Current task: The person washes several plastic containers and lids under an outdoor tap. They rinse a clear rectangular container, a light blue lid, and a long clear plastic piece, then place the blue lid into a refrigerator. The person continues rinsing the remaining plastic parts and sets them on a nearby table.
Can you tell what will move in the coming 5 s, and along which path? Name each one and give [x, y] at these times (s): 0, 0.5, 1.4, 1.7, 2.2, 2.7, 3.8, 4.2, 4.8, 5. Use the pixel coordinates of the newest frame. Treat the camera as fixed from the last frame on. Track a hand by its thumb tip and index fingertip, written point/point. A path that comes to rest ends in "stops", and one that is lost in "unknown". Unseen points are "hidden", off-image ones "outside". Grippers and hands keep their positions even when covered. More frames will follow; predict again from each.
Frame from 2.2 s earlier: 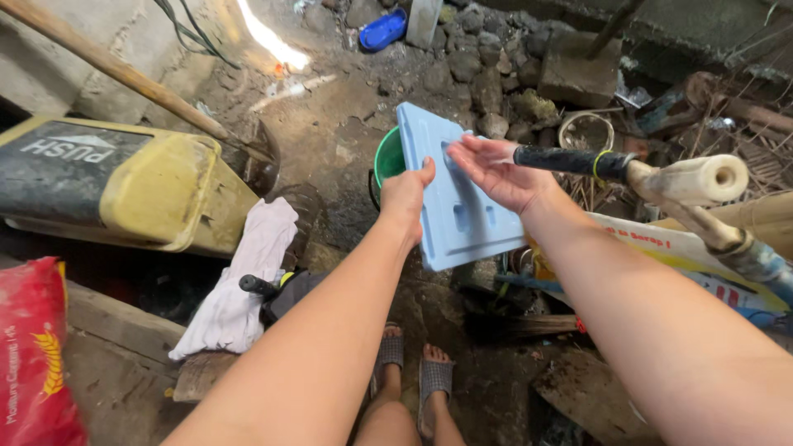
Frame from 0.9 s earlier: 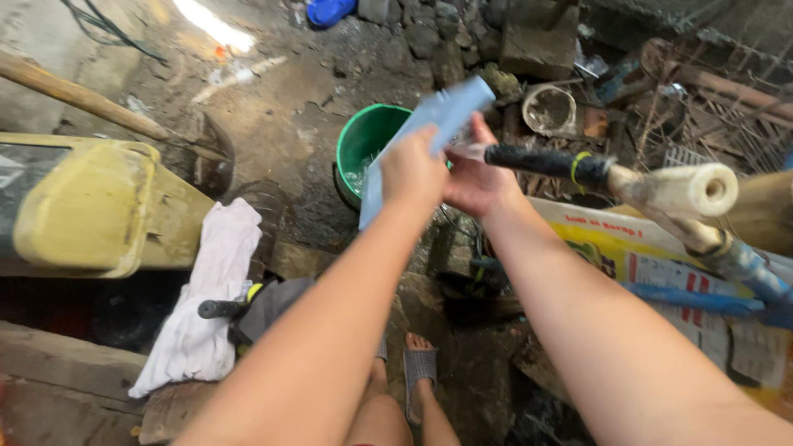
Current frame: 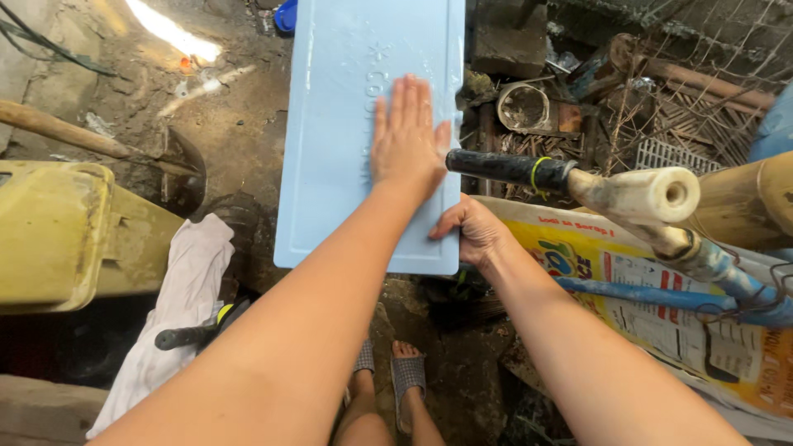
light blue Cool Pack lid: [374, 124] [389, 140] [441, 125] [447, 136] [392, 203] [389, 189] [380, 96] [322, 108] [318, 61] [300, 52]
left hand: [449, 128]/[428, 82] [436, 160]/[440, 136] [367, 175]/[336, 156] [408, 147]/[366, 123] [461, 155]/[449, 108] [443, 108]/[440, 79] [343, 80]/[346, 128] [329, 115]/[349, 150] [312, 91]/[321, 128] [315, 91]/[301, 121]
right hand: [445, 232]/[428, 210] [436, 239]/[423, 207] [454, 231]/[447, 193] [471, 243]/[458, 207] [458, 286]/[433, 255] [460, 269]/[432, 238] [392, 160]/[411, 126] [446, 141]/[440, 122] [450, 126]/[459, 110] [437, 171]/[436, 161]

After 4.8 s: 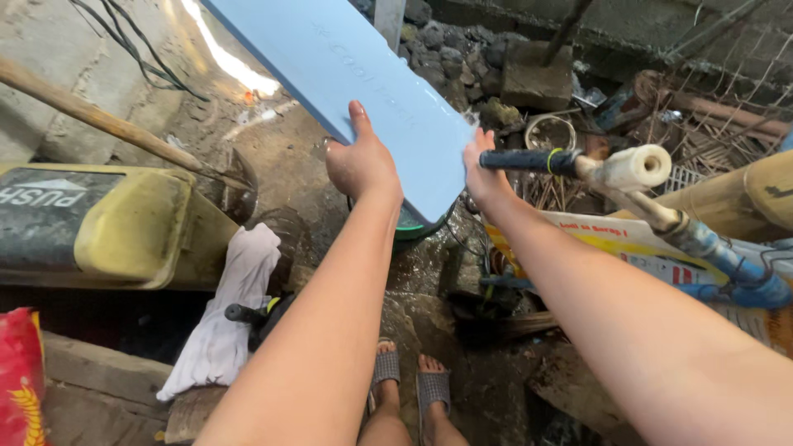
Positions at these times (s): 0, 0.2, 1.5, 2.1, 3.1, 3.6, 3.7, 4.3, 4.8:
light blue Cool Pack lid: [357, 81] [344, 73] [350, 366] outside hidden hidden hidden hidden outside
left hand: [352, 104]/[357, 136] [354, 104]/[341, 129] outside outside outside unknown
right hand: [467, 138]/[476, 126] [455, 177]/[455, 169] [433, 148]/[388, 65] outside unknown

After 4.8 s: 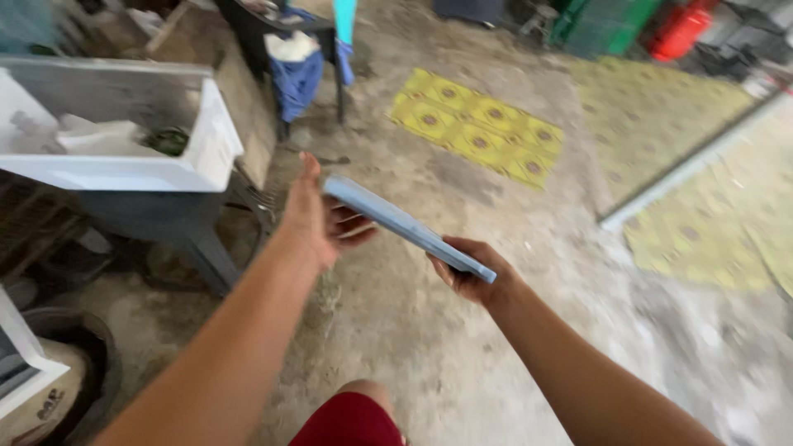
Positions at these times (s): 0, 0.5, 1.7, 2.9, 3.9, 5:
light blue Cool Pack lid: [409, 229] [351, 85] outside outside outside outside
left hand: [306, 162]/[355, 194] [361, 68]/[350, 70] outside outside outside outside
right hand: [450, 240]/[437, 248] [393, 115]/[382, 122] outside outside outside outside

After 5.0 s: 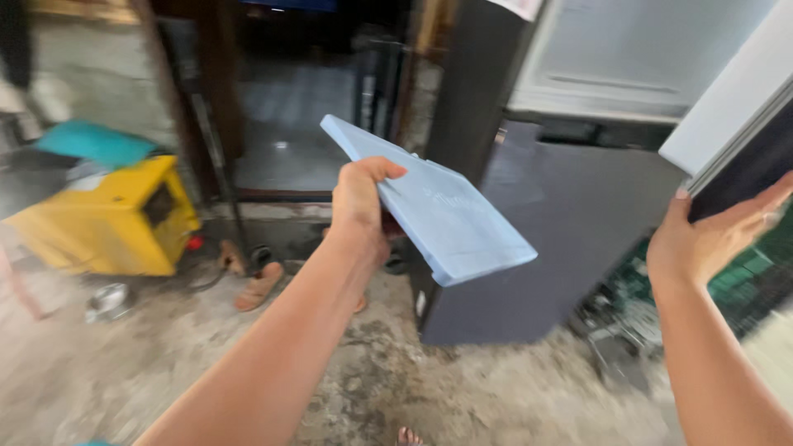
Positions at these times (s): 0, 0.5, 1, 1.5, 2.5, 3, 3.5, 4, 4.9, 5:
light blue Cool Pack lid: [436, 208] [534, 217] [574, 104] outside outside outside outside hidden hidden hidden
refrigerator's freezer door: [741, 130] outside outside outside outside outside outside outside hidden hidden
left hand: [396, 167]/[405, 170] [462, 167]/[477, 163] [494, 48]/[515, 44] outside outside outside [481, 25]/[481, 24] [574, 116]/[580, 122] [584, 182]/[581, 205] [591, 196]/[584, 229]
right hand: [689, 217]/[782, 196] outside [657, 142]/[634, 127] [587, 22]/[574, 9] outside outside outside [696, 236]/[681, 230] [666, 199]/[622, 190] [647, 230]/[602, 221]

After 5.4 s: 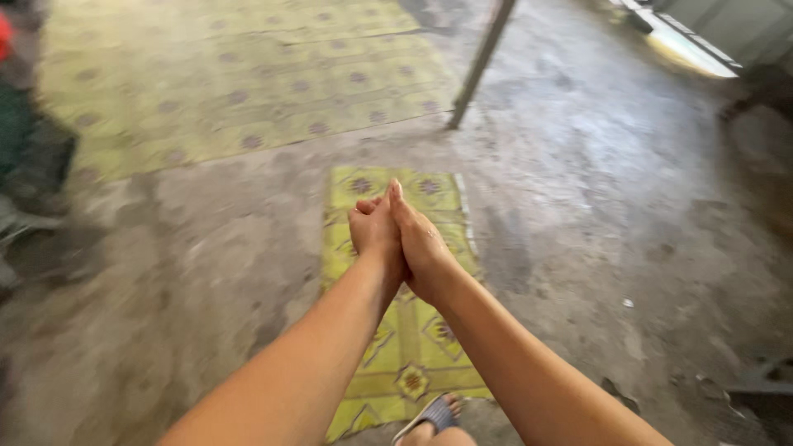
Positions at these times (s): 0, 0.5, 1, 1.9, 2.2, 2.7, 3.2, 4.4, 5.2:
left hand: [393, 184]/[382, 204] [695, 274]/[676, 293] outside outside outside outside outside outside outside
right hand: [400, 186]/[366, 200] [750, 301]/[689, 286] outside outside outside outside outside outside outside

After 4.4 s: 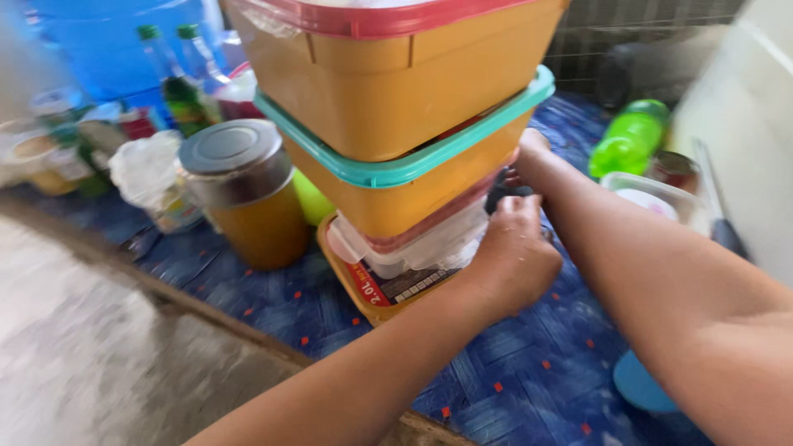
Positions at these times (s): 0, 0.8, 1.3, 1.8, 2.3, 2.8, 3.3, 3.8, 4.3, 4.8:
long clear plastic door shelf: hidden [547, 121] [615, 181] outside outside outside outside outside hidden hidden
dark scouring pad: [508, 190] [517, 214] [517, 214] [517, 214] [517, 214] [517, 214] [517, 214] hidden hidden hidden
left hand: [536, 239]/[539, 204] [577, 228]/[550, 205] [565, 206]/[652, 216] outside outside outside outside outside unknown
right hand: [499, 128]/[498, 143] [563, 121]/[538, 121] [706, 248]/[666, 246] outside outside unknown

